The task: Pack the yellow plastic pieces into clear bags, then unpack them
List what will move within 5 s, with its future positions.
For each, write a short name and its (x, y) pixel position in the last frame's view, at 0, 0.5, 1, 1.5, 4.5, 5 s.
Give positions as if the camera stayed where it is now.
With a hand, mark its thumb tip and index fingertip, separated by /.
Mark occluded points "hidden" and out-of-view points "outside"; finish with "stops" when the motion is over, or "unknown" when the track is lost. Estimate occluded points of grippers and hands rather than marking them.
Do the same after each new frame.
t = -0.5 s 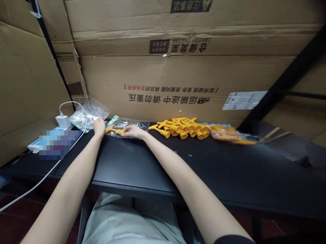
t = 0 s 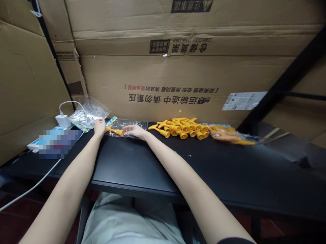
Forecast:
yellow plastic chicken foot: (160, 131) (158, 129) (158, 130) (145, 134) (122, 125) (123, 126)
yellow plastic chicken foot: hidden hidden hidden hidden (171, 118) (146, 133)
left hand: (104, 120)/(104, 119) (109, 127)/(110, 121) (114, 125)/(113, 120) (115, 126)/(115, 121) (118, 126)/(117, 123) (118, 127)/(118, 126)
right hand: (124, 134)/(121, 129) (160, 127)/(160, 128) (161, 135)/(164, 134) (151, 139)/(153, 137) (166, 119)/(169, 116) (149, 135)/(141, 127)

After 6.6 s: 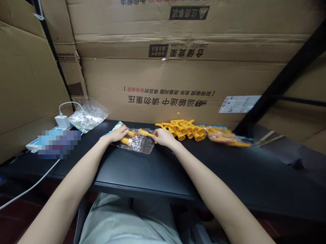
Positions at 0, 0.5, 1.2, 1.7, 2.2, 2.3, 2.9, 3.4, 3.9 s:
clear plastic bag with colorful header: (132, 140) (132, 140) (131, 136) (131, 132) (132, 133) (133, 135) (134, 136) stops
yellow plastic chicken foot: (125, 141) (125, 141) (129, 139) (130, 136) (128, 137) (128, 138) (128, 139) (126, 140) (126, 140)
yellow plastic chicken foot: (146, 134) (142, 134) (136, 130) (134, 126) (134, 128) (136, 131) (140, 131) stops
left hand: (128, 130)/(130, 133) (129, 130)/(129, 131) (129, 128)/(126, 125) (131, 128)/(126, 122) (131, 130)/(128, 123) (132, 131)/(129, 124) (126, 131)/(127, 127) (121, 130)/(120, 128) (119, 129)/(120, 128)
right hand: (154, 137)/(154, 138) (150, 139)/(150, 140) (144, 133)/(145, 127) (142, 126)/(143, 122) (136, 131)/(134, 132) (135, 135)/(131, 136) (134, 135)/(131, 135) (132, 138)/(133, 140) (132, 140)/(130, 141)

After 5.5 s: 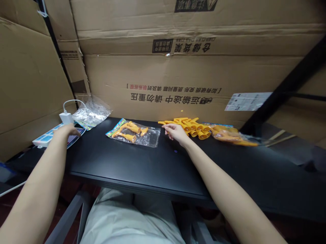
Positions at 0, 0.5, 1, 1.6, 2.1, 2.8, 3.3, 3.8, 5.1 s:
yellow plastic chicken foot: (126, 137) (126, 137) (126, 137) (129, 138) (127, 136) (128, 136) (133, 138) stops
yellow plastic chicken foot: hidden hidden (168, 129) (167, 129) (162, 128) (156, 131) (146, 133) (147, 133) (144, 135)
right hand: (163, 127)/(162, 128) (163, 128)/(162, 128) (175, 126)/(174, 124) (165, 131)/(167, 130) (158, 128)/(160, 126) (162, 134)/(158, 133) (151, 135)/(148, 133) (147, 136)/(145, 134) (151, 135)/(153, 134)

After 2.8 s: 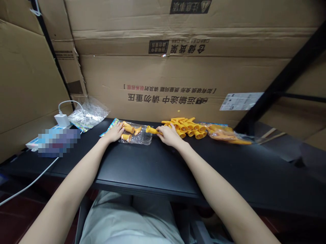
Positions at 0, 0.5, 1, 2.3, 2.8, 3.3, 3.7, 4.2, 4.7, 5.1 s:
clear plastic bag with colorful header: (130, 133) (134, 135) (133, 134) (138, 135) (139, 136) (140, 135) (139, 133) (135, 129) stops
yellow plastic chicken foot: (125, 137) (131, 139) (132, 138) (132, 138) (135, 140) (137, 140) (137, 137) (131, 133) stops
yellow plastic chicken foot: (153, 131) (144, 133) (144, 133) (142, 136) (140, 136) (142, 136) hidden hidden hidden hidden
yellow plastic chicken foot: hidden hidden hidden hidden hidden hidden (172, 131) (170, 128) (164, 129) (160, 130)
left hand: (124, 128)/(123, 123) (129, 130)/(128, 124) (130, 128)/(129, 124) (126, 127)/(127, 123) (126, 129)/(128, 123) (132, 131)/(134, 126) (136, 134)/(138, 129) (128, 130)/(130, 126) stops
right hand: (159, 135)/(156, 133) (148, 135)/(146, 133) (145, 136)/(143, 135) (148, 135)/(151, 134) (145, 138)/(150, 135) (148, 133)/(153, 133) (149, 134)/(153, 133) (168, 130)/(168, 127) (164, 128)/(162, 128) (165, 133)/(157, 128)

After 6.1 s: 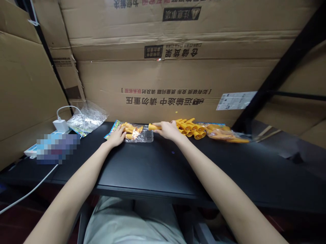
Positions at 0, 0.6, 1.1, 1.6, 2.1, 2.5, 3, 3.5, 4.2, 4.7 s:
clear plastic bag with colorful header: (132, 133) (136, 135) (138, 137) (138, 136) (137, 136) (134, 135) (134, 140) (137, 143) stops
yellow plastic chicken foot: (155, 127) (143, 133) (140, 136) (140, 134) (138, 133) hidden hidden hidden hidden hidden
right hand: (154, 129)/(152, 126) (146, 137)/(144, 134) (145, 137)/(140, 133) (146, 136)/(148, 133) (144, 136)/(147, 134) (146, 132)/(147, 135) (153, 130)/(155, 135) (153, 129)/(156, 127) (151, 127)/(150, 127) (150, 127)/(150, 128)

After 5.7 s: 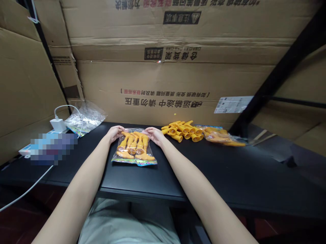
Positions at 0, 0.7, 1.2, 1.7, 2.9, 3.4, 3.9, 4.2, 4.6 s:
clear plastic bag with colorful header: (134, 146) (132, 147) (138, 151) (140, 146) hidden hidden (227, 132) stops
right hand: (147, 132)/(147, 130) (143, 131)/(149, 134) (146, 137)/(148, 139) (145, 132)/(144, 133) unknown

